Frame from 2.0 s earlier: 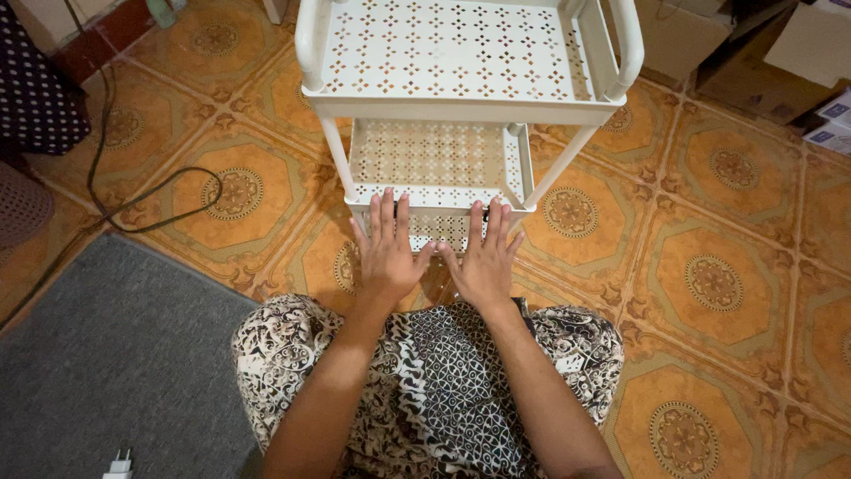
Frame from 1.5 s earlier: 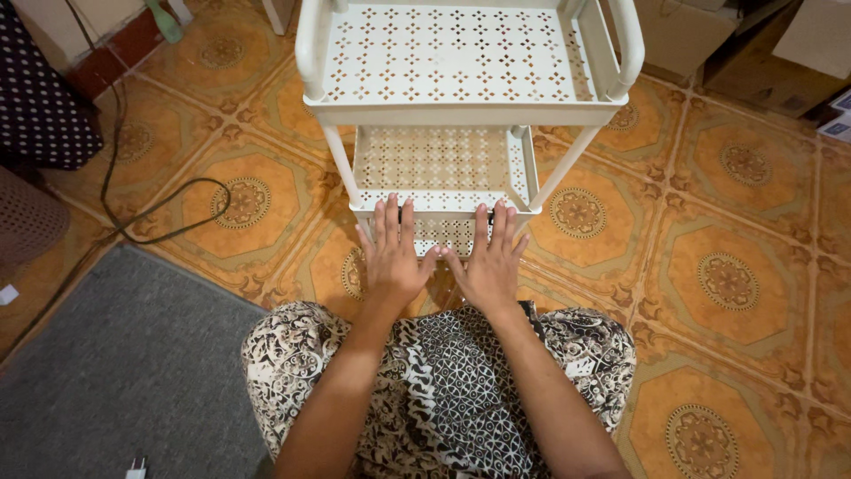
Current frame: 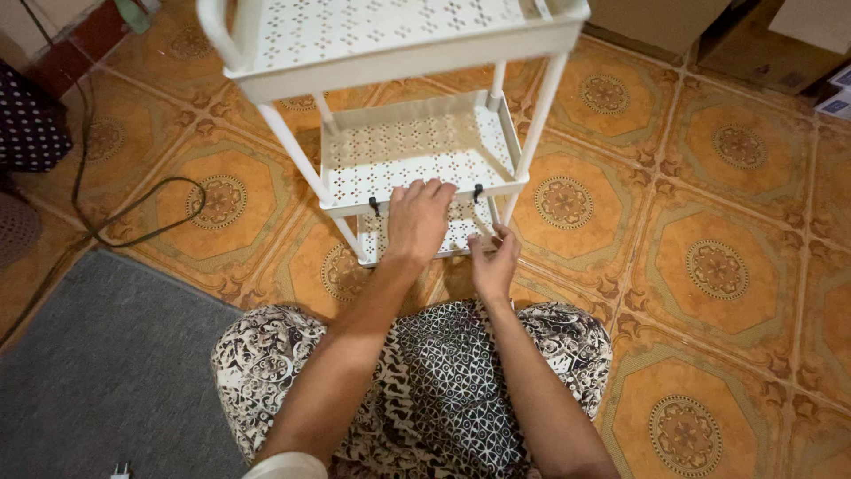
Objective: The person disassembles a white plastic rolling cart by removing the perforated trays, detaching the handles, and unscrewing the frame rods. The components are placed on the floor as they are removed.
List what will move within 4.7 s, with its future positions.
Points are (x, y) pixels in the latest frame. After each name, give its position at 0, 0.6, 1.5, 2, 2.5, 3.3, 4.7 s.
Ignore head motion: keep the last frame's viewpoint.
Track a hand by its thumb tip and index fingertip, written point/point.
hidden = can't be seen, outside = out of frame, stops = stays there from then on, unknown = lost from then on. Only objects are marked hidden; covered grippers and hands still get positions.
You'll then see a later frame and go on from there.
white plastic rolling cart: (415, 133) (379, 126) (332, 186) (374, 218) (445, 223) (472, 226) (472, 226)
small black hook: (374, 205) (374, 205) (374, 205) (374, 205) (374, 205) (474, 258) (469, 254)
left hand: (442, 200)/(452, 188) (449, 162)/(451, 151) (356, 182)/(328, 151) (387, 211)/(359, 183) (449, 215)/(435, 189) (463, 268)/(464, 259) (457, 261)/(462, 253)
right hand: (472, 238)/(496, 226) (463, 247)/(497, 221) (464, 234)/(485, 201) (499, 231)/(505, 202) (556, 230)/(568, 205) (490, 259)/(487, 253) (478, 260)/(479, 250)

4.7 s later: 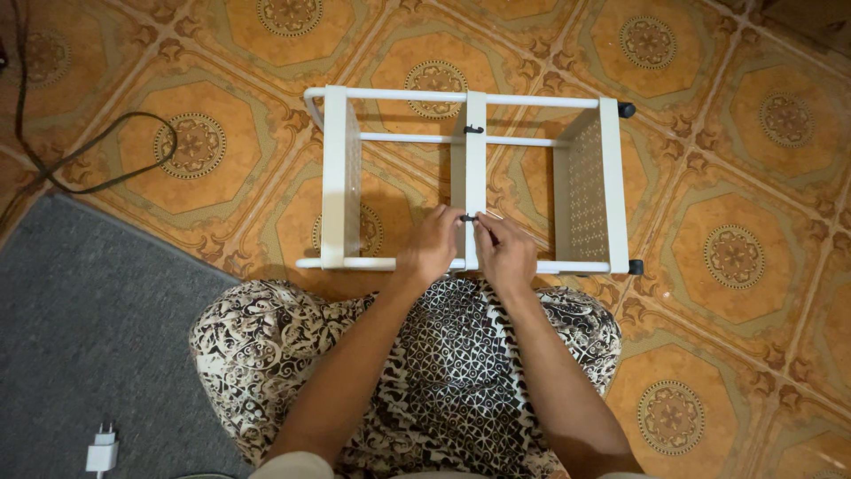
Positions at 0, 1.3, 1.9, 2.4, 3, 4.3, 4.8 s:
small black hook: (468, 218) (459, 215) (334, 191) (214, 202) (222, 207) (223, 214) (223, 214)
left hand: (454, 223)/(460, 214) (454, 218)/(452, 217) (325, 199)/(326, 190) (206, 205)/(207, 202) (222, 214)/(215, 208) (473, 159)/(464, 140) (473, 155)/(469, 145)
right hand: (477, 223)/(480, 213) (471, 225)/(475, 216) (340, 196)/(344, 184) (234, 209)/(223, 192) (268, 226)/(254, 203) (486, 149)/(492, 136) (490, 142)/(493, 138)

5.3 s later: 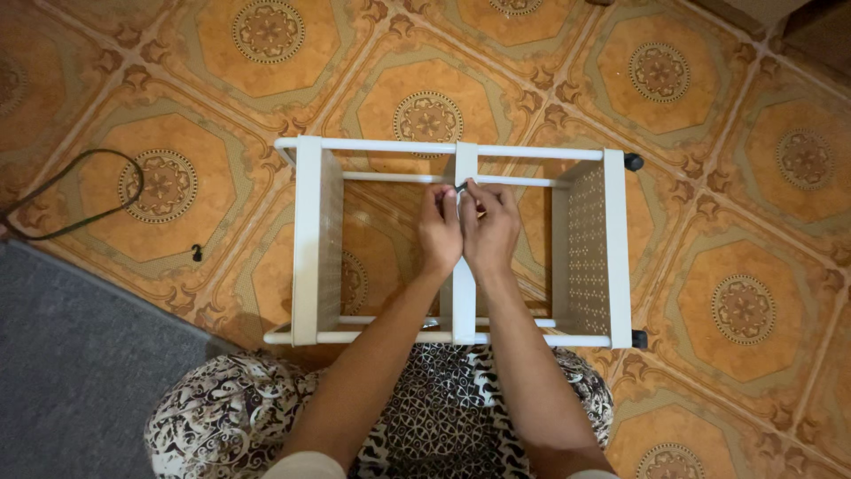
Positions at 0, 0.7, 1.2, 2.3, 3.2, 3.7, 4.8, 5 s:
white plastic rolling cart: (463, 245) (463, 245) (463, 245) (463, 245) (463, 245) (463, 245) (549, 230) (553, 229)
small black hook: (460, 189) (458, 187) (445, 195) (219, 257) (231, 244) stops
white U-shaped cart handle: (274, 338) (274, 338) (274, 338) (274, 338) (274, 338) (274, 338) (386, 311) (393, 309)
left hand: (451, 191)/(448, 190) (448, 194)/(449, 184) (437, 197)/(437, 188) (194, 278)/(189, 268) (204, 270)/(192, 260) (204, 265)/(204, 244) (403, 311)/(402, 292) (412, 305)/(408, 299)
right hand: (466, 194)/(470, 182) (464, 196)/(467, 185) (458, 204)/(459, 195) (222, 259)/(224, 251) (230, 245)/(226, 233) (225, 219)/(224, 207) (427, 311)/(427, 285) (417, 316)/(419, 281)

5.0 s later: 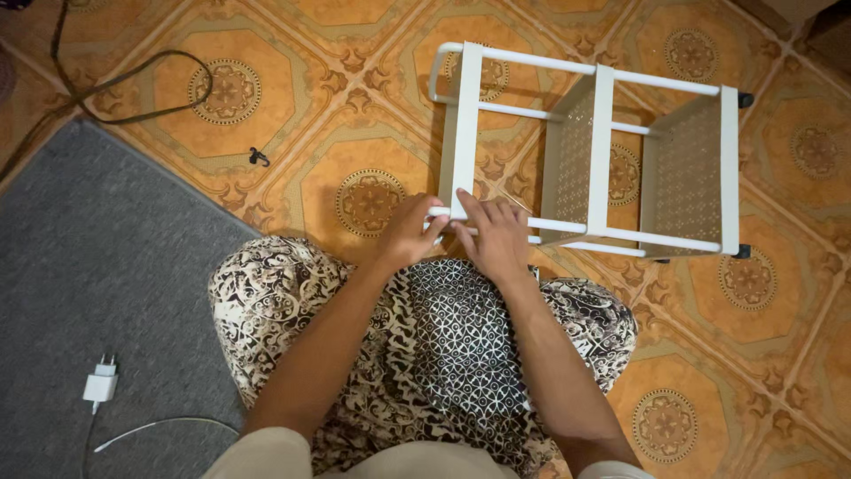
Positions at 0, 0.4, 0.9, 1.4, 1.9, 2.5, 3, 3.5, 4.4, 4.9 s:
white plastic rolling cart: (596, 157) (593, 154) (595, 153) (602, 152) (607, 151) (612, 147) (620, 155) stops
white U-shaped cart handle: (431, 217) (433, 216) (437, 212) (427, 209) (426, 183) (417, 144) (411, 122) (408, 118) (412, 105) (411, 117)
left hand: (447, 220)/(442, 217) (447, 217)/(446, 209) (440, 216)/(446, 207) (431, 216)/(426, 209) (450, 223)/(428, 195) (447, 208)/(429, 185) (441, 189)/(396, 129) (441, 174)/(413, 126) (435, 187)/(432, 176) (397, 134)/(416, 138)
right hand: (453, 227)/(461, 192) (454, 225)/(462, 190) (455, 224)/(462, 189) (461, 219)/(466, 188) (474, 176)/(496, 150) (455, 222)/(468, 206) (449, 208)/(463, 190) (450, 195)/(462, 183) (447, 198)/(457, 154) (446, 193)/(458, 155)

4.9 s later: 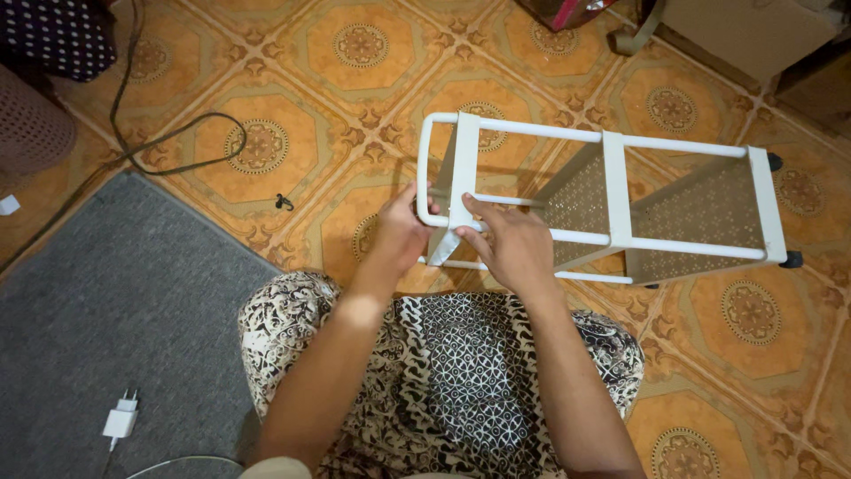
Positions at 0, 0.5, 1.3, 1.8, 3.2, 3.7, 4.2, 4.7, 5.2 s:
white plastic rolling cart: (609, 197) (608, 199) (609, 199) (611, 198) (525, 195) (525, 195) (525, 195) (624, 196) (602, 199)
white U-shaped cart handle: (423, 166) (425, 154) (425, 148) (411, 153) (256, 194) (250, 189) (270, 193) stops
left hand: (410, 182)/(427, 185) (413, 172)/(426, 174) (443, 217)/(435, 221) (418, 202)/(418, 214) (275, 223)/(273, 218) (266, 212)/(261, 214) (362, 200)/(353, 166) (465, 239)/(465, 240) (440, 207)/(434, 213)
right hand: (456, 233)/(466, 198) (457, 233)/(465, 199) (459, 235)/(467, 200) (461, 235)/(469, 200) (296, 225)/(285, 211) (300, 226)/(295, 194) (387, 197)/(397, 155) (494, 223)/(498, 210) (570, 230)/(610, 225)

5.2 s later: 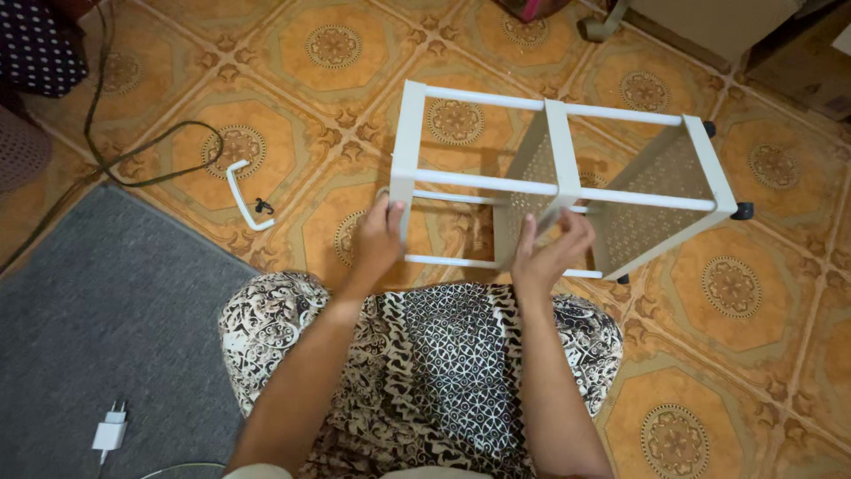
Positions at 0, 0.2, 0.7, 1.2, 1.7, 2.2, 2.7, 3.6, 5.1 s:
white plastic rolling cart: (558, 184) (548, 180) (549, 164) (530, 152) (529, 163) (529, 169) (532, 169) (536, 163) (537, 162)
left hand: (400, 202)/(396, 208) (394, 183)/(390, 191) (405, 232)/(390, 225) (401, 219)/(391, 206) (409, 212)/(398, 187) (395, 238)/(401, 227) (404, 236)/(401, 227) (406, 232)/(409, 226) (412, 236)/(412, 230)
right hand: (530, 216)/(567, 208) (510, 218)/(567, 202) (507, 212)/(541, 192) (511, 226)/(537, 186) (520, 222)/(535, 189) (490, 221)/(499, 199) (411, 236)/(415, 208) (418, 236)/(422, 207) (436, 247)/(431, 210)

